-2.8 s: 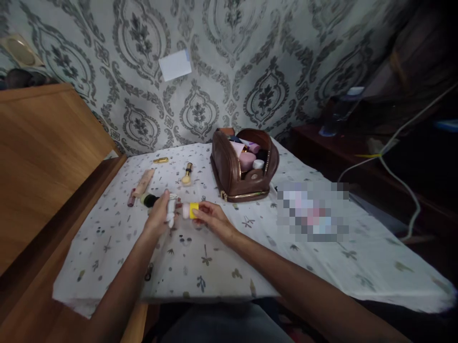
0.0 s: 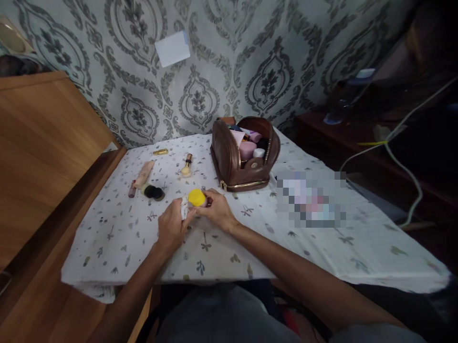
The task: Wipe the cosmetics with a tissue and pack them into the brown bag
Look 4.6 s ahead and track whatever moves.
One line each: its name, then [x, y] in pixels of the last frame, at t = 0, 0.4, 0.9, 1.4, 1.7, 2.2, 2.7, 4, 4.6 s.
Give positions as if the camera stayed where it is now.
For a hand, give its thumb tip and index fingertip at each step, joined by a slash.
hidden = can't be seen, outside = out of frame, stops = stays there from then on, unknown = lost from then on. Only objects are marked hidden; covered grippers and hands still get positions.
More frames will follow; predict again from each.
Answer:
small jar with yellow lid: [198, 199] [196, 203] [194, 209] [197, 196] [196, 203] [199, 199] [203, 192] [252, 155] hidden
white tissue: [184, 209] [185, 207] [186, 205] [188, 203] [187, 206] [191, 204] [190, 196] hidden hidden
left hand: [191, 209]/[187, 203] [201, 202]/[200, 203] [191, 185]/[186, 200] [197, 200]/[193, 196] [201, 204]/[195, 203] [206, 200]/[196, 200] [204, 193]/[194, 195] [253, 183]/[257, 167] [253, 186]/[257, 167]
right hand: [192, 208]/[194, 199] [191, 216]/[196, 211] [185, 219]/[190, 208] [192, 205]/[195, 196] [196, 210]/[193, 198] [198, 208]/[198, 194] [196, 205]/[204, 193] [248, 161]/[252, 157] [243, 167]/[251, 168]

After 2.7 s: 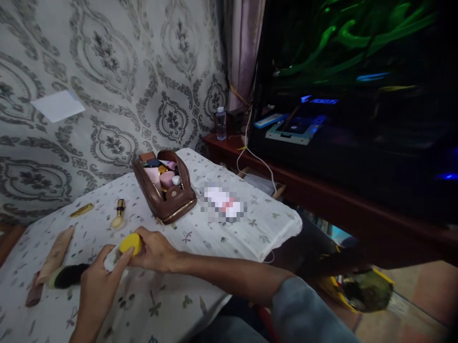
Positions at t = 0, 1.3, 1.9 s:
small jar with yellow lid: [131, 245] [168, 187] hidden
left hand: [129, 248]/[121, 253] [177, 211]/[175, 195] [178, 214]/[175, 195]
right hand: [125, 266]/[132, 245] [167, 193]/[168, 189] [167, 198]/[174, 196]

